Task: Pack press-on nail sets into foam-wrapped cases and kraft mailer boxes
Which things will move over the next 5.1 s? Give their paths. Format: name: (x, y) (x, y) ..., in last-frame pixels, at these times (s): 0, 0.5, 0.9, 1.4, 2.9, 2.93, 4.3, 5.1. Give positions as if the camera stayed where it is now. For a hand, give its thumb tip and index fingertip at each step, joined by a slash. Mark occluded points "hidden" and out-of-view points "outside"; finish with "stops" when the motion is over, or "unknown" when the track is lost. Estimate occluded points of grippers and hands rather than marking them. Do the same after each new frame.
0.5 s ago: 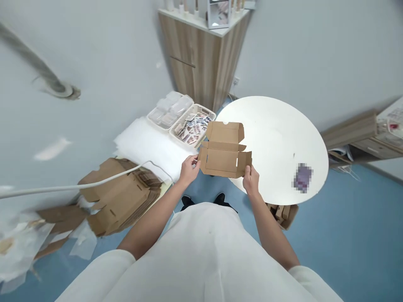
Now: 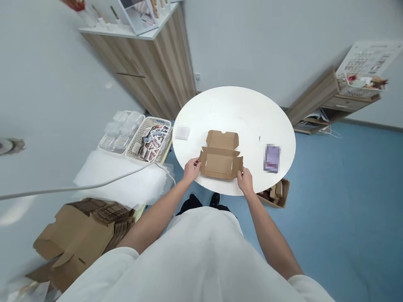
left hand: (199, 164)/(201, 159) (202, 157)/(201, 150) (215, 175)/(218, 167) (210, 169)/(216, 172) (204, 174)/(206, 153) (202, 174)/(202, 153) (202, 164)/(203, 160) (203, 180)/(209, 154)
right hand: (239, 171)/(236, 171) (242, 174)/(242, 169) (245, 169)/(253, 164) unknown

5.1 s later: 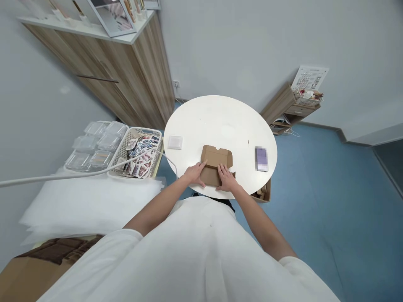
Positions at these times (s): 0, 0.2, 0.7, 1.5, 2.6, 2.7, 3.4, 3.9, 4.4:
kraft cardboard mailer box: (215, 165) (215, 165) (216, 166) (220, 166) (233, 153) (234, 152) (229, 151) stops
left hand: (205, 188)/(206, 162) (206, 188)/(207, 163) (207, 187)/(207, 163) (212, 189)/(209, 164) (225, 166)/(221, 160) (226, 165)/(221, 159) (223, 168)/(216, 161) (179, 152)/(173, 148) (172, 149)/(171, 144)
right hand: (216, 190)/(217, 166) (215, 189)/(219, 166) (228, 179)/(235, 173) (228, 179)/(230, 178) (244, 167)/(242, 164) (244, 167)/(242, 163) (238, 169)/(240, 162) (197, 153)/(198, 150) (181, 147)/(182, 144)

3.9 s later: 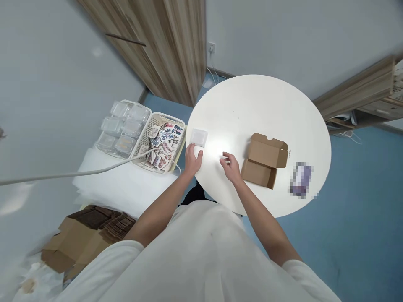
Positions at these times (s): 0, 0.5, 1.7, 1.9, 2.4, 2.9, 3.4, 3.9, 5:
kraft cardboard mailer box: (263, 162) (263, 162) (263, 162) (263, 162) (257, 163) (252, 162) (244, 160) (247, 162) (245, 179)
small translucent white nail case: (198, 138) (201, 138) (253, 164) (250, 164) (239, 167) (233, 165) (233, 165) (233, 165) hidden
left hand: (202, 152)/(196, 144) (195, 144)/(194, 136) (253, 178)/(254, 171) (251, 177)/(252, 171) (243, 179)/(245, 175) (243, 178)/(231, 165) (233, 171)/(223, 162) (228, 144)/(233, 150) (234, 176)/(232, 166)
right hand: (223, 160)/(224, 153) (205, 145)/(207, 138) (265, 177)/(265, 171) (262, 178)/(262, 172) (255, 182)/(251, 177) (254, 182)/(260, 173) (253, 177)/(259, 169) (282, 160)/(261, 160) (259, 183)/(259, 173)

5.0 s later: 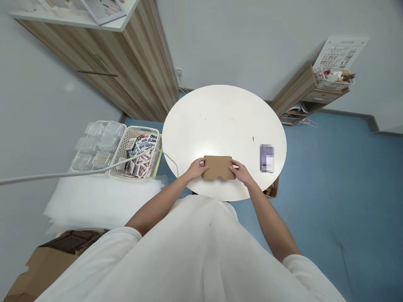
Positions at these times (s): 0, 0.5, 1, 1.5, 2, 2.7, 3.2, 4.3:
kraft cardboard mailer box: (219, 167) (218, 168) (218, 168) (223, 162) (224, 161) (224, 163) (223, 163) (229, 174)
right hand: (230, 167)/(230, 160) (230, 170)/(234, 164) (226, 184)/(232, 168) (239, 161)/(235, 162) (239, 157)/(236, 163) (239, 164)/(237, 159) (237, 161)/(235, 163) (238, 184)/(242, 175)

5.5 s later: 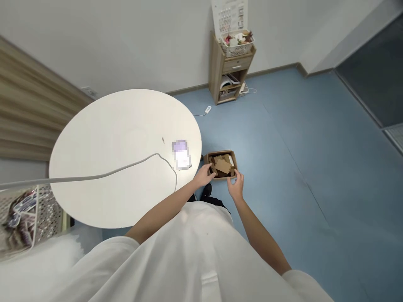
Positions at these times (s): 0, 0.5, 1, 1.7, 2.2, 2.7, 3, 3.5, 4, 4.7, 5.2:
card of pink press-on nails: hidden hidden hidden hidden (25, 218) outside outside (72, 208) (75, 203) (65, 200) (65, 197)
left hand: (215, 174)/(213, 164) (135, 192)/(135, 185) (54, 249)/(55, 242) (19, 243)/(22, 239) (25, 222)/(26, 212) outside outside (71, 209)/(74, 208) (74, 208)/(73, 200) (69, 212)/(72, 203) (68, 210)/(71, 201)
right hand: (229, 178)/(234, 169) (156, 191)/(152, 187) (59, 238)/(67, 225) (23, 226)/(29, 218) (37, 219)/(39, 212) outside outside (79, 203)/(91, 196) (85, 202)/(88, 196) (83, 208)/(83, 200) (83, 207)/(85, 202)

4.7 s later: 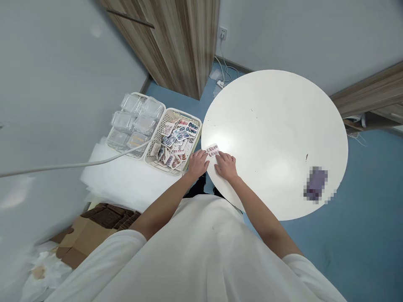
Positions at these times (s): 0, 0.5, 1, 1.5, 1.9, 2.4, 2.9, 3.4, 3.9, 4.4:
left hand: (208, 162)/(210, 155) (209, 160)/(211, 153) (209, 161)/(210, 153) (210, 160)/(212, 151) (208, 162)/(209, 153) (200, 180)/(199, 172) (167, 182)/(165, 174) (150, 165)/(150, 158) (145, 132)/(138, 126) (147, 131)/(139, 124)
right hand: (216, 165)/(215, 157) (216, 164)/(215, 159) (216, 163)/(216, 157) (217, 161)/(216, 155) (218, 163)/(218, 156) (224, 173)/(220, 168) (182, 176)/(177, 172) (161, 145)/(162, 139) (154, 126)/(159, 120) (153, 126)/(159, 123)

